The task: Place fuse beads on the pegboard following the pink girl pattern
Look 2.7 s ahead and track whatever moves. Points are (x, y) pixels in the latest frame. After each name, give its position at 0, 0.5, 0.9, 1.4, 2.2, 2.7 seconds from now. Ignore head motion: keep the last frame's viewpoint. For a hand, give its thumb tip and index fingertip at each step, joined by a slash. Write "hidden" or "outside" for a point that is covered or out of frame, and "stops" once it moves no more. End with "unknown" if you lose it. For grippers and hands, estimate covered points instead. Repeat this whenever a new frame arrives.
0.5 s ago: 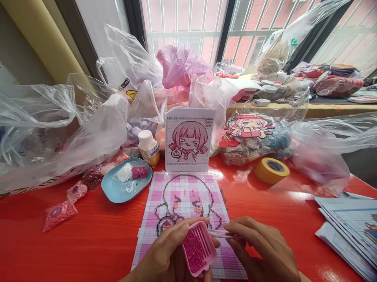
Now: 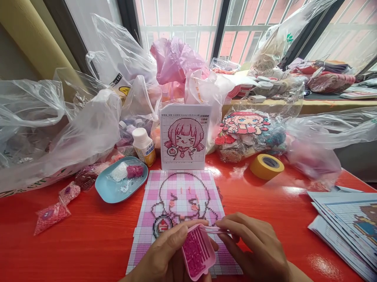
pink bead tray with magenta beads: (198, 251) (199, 252) (201, 252) (201, 251) (188, 238) (194, 244)
pink tweezers: (216, 230) (216, 231) (215, 232) (215, 231) (230, 200) (235, 194)
left hand: (189, 223)/(209, 223) (188, 224)/(209, 223) (188, 225)/(209, 225) (188, 224)/(209, 226) (178, 211)/(202, 214) (179, 217)/(203, 220)
right hand: (224, 231)/(218, 228) (223, 232)/(217, 229) (223, 235)/(217, 232) (224, 234)/(218, 230) (236, 207)/(233, 208) (238, 203)/(235, 208)

